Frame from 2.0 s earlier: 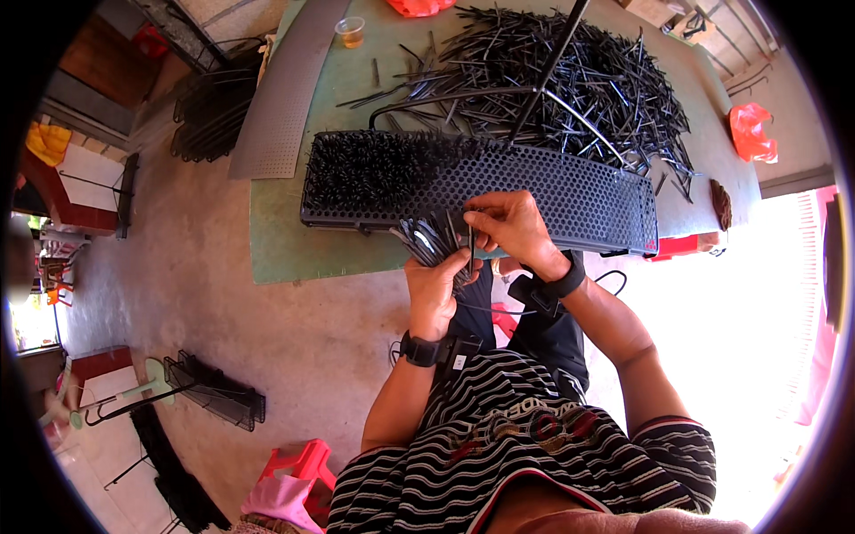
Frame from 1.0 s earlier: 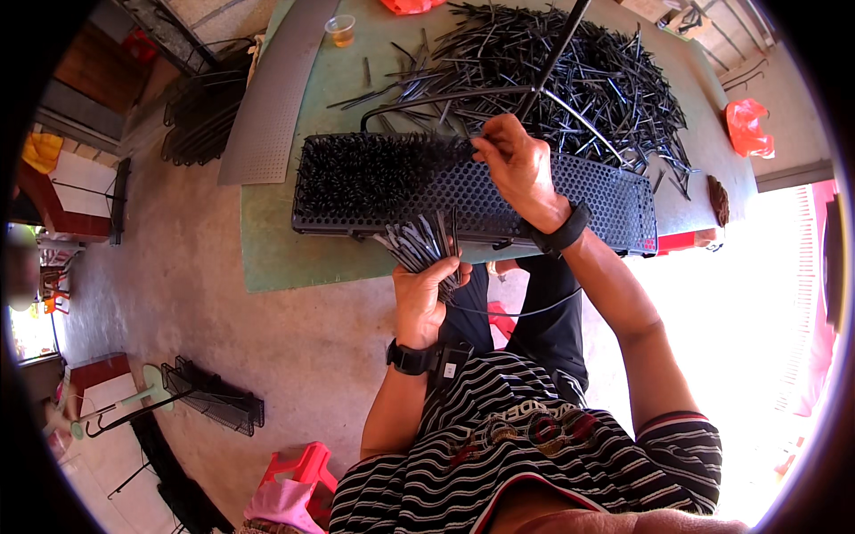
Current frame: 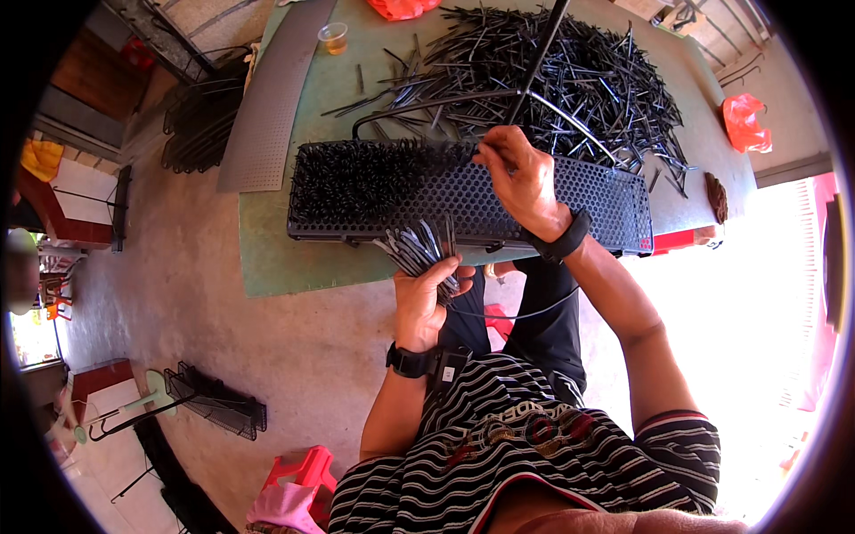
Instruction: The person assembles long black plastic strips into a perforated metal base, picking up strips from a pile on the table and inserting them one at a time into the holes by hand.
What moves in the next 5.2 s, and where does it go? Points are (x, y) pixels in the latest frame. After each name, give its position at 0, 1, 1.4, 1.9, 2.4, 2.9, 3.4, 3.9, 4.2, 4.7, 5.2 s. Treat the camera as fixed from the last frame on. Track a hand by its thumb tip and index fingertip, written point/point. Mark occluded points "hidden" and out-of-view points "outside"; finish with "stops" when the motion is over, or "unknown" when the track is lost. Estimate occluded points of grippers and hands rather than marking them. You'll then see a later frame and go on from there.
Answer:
bundle of black plastic strips: (422, 252) (429, 250) (427, 253) (433, 253) (444, 258) (434, 256) (446, 259) (432, 257) (419, 262) stops
black plastic strip: hidden hidden hidden (461, 242) (500, 149) (489, 151) hidden hidden hidden hidden hidden
black plastic strip: hidden hidden hidden hidden hidden hidden (476, 220) (463, 236) (483, 186) (480, 148) hidden
left hand: (453, 259)/(450, 250) (458, 259)/(455, 250) (455, 264)/(450, 253) (469, 267)/(462, 251) (475, 273)/(469, 257) (466, 268)/(459, 255) (482, 272)/(477, 256) (462, 256)/(453, 246) (453, 266)/(444, 254) (455, 272)/(451, 258) (461, 273)/(456, 258)
right hand: (485, 149)/(488, 140) (500, 158)/(502, 148) (493, 146)/(496, 137) (469, 221)/(469, 213) (515, 143)/(518, 131) (499, 148)/(496, 140) (483, 191)/(481, 190) (467, 219)/(463, 213) (493, 169)/(492, 154) (486, 147)/(487, 133) (460, 206)/(465, 194)

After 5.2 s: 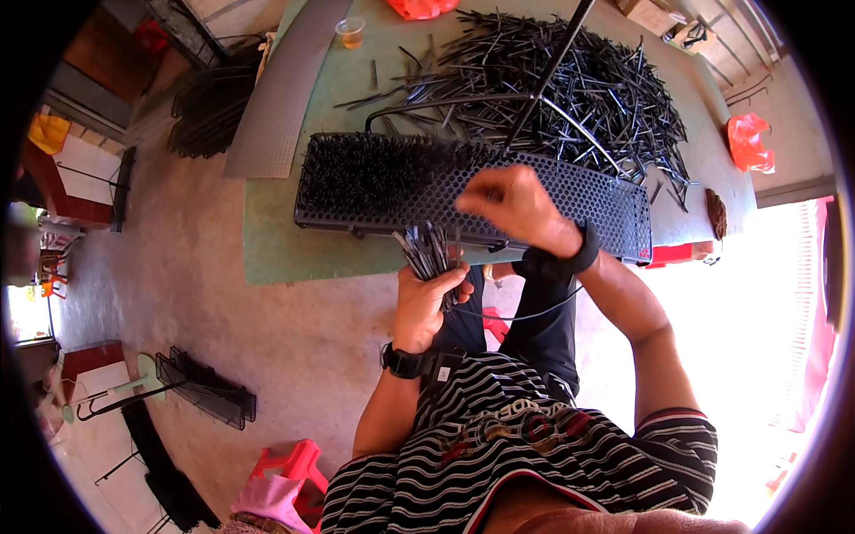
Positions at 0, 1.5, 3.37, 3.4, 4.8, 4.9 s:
bundle of black plastic strips: (429, 255) (430, 252) (418, 255) (418, 254) stops
left hand: (464, 270)/(460, 255) (467, 266)/(460, 252) (446, 260)/(444, 250) (446, 260)/(444, 251) (438, 258)/(437, 250) (437, 258)/(436, 250)
right hand: (469, 204)/(473, 192) (457, 226)/(457, 221) (471, 158)/(474, 150) (470, 158)/(473, 150) (469, 166)/(468, 152) (466, 165)/(463, 154)

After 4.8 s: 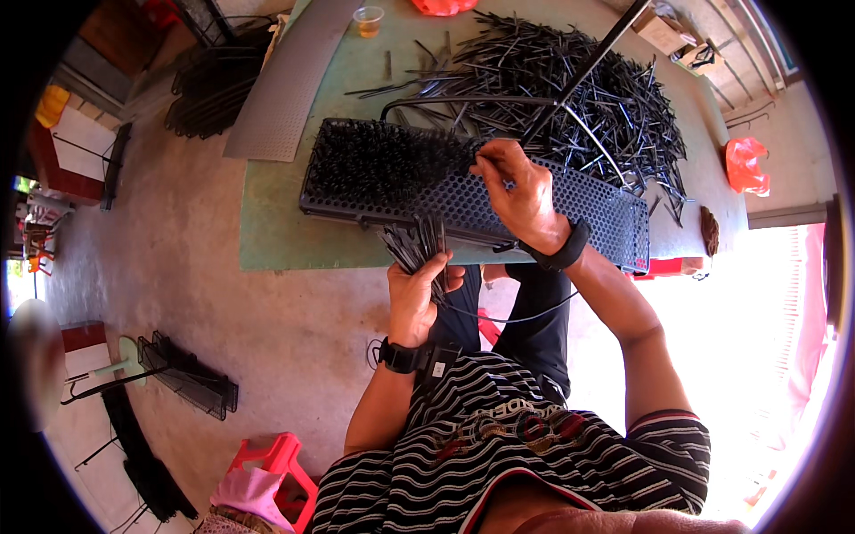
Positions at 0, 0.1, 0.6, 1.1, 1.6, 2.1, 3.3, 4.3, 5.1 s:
bundle of black plastic strips: (418, 248) (416, 249) (418, 251) (416, 257) (414, 263) (430, 258) (382, 261) stops
left hand: (443, 255)/(442, 246) (442, 255)/(441, 247) (445, 259)/(444, 251) (445, 265)/(444, 256) (442, 271)/(441, 260) (455, 269)/(455, 257) (411, 267)/(410, 255) (417, 266)/(415, 259) (412, 259)/(410, 254)
right hand: (485, 164)/(485, 151) (481, 163)/(480, 151) (465, 159)/(462, 152) (465, 161)/(466, 157) (471, 166)/(464, 160) (459, 238)/(459, 234) (456, 181)/(459, 159) (433, 196)/(444, 188) (429, 185)/(432, 179)

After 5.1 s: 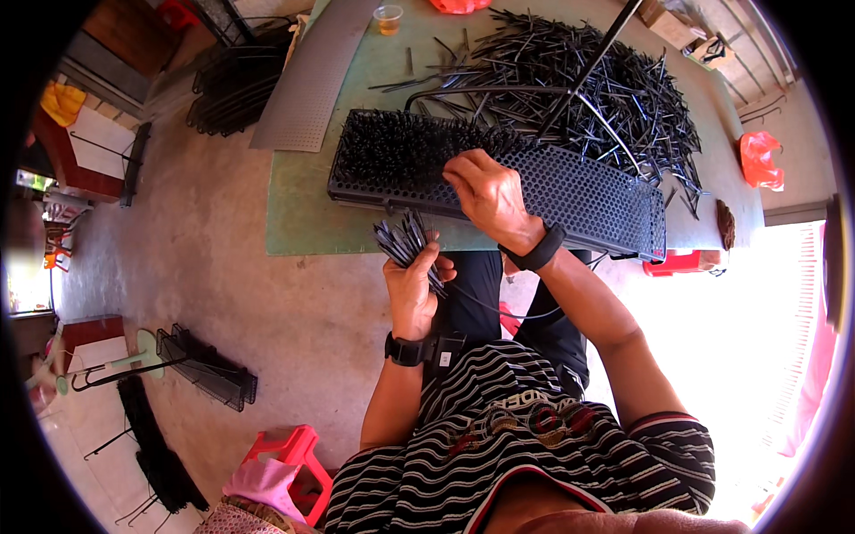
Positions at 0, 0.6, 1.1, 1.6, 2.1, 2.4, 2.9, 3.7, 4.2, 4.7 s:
bundle of black plastic strips: (407, 246) (412, 241) (407, 248) (421, 243) (412, 248) (408, 251) (438, 241) (436, 237) (447, 240) (446, 240)
black plastic strip: hidden (468, 161) (443, 173) hidden hidden hidden hidden hidden hidden hidden
black plastic strip: hidden hidden hidden (449, 230) (458, 171) (445, 176) hidden hidden hidden hidden
black plastic strip: hidden hidden hidden hidden hidden hidden (464, 224) (477, 152) hidden hidden
left hand: (436, 242)/(434, 237) (439, 243)/(436, 238) (433, 245)/(429, 247) (444, 240)/(442, 234) (439, 248)/(435, 245) (435, 248)/(430, 246) (465, 241)/(462, 234) (462, 238)/(459, 235) (475, 243)/(471, 238) (473, 244)/(470, 243)
right hand: (452, 170)/(455, 164) (471, 166)/(475, 148) (449, 178)/(453, 168) (452, 212)/(450, 204) (464, 175)/(468, 157) (450, 179)/(450, 165) (465, 202)/(465, 202) (485, 150)/(487, 143) (479, 186)/(476, 183) (514, 145)/(511, 142)

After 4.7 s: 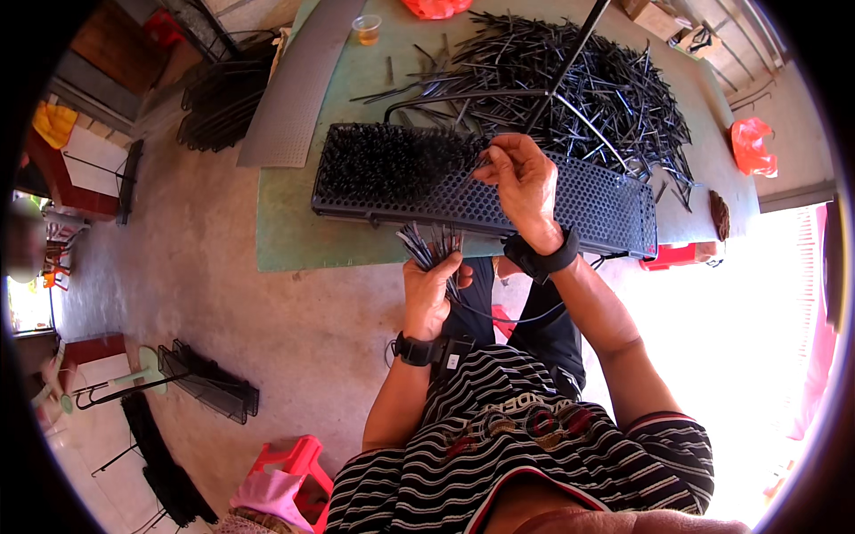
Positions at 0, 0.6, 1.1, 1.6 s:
black plastic strip: (480, 162) (451, 168) hidden hidden
black plastic strip: hidden hidden (492, 163) (471, 156)
right hand: (494, 151)/(490, 148) (463, 171)/(462, 165) (500, 153)/(496, 150) (480, 157)/(479, 152)

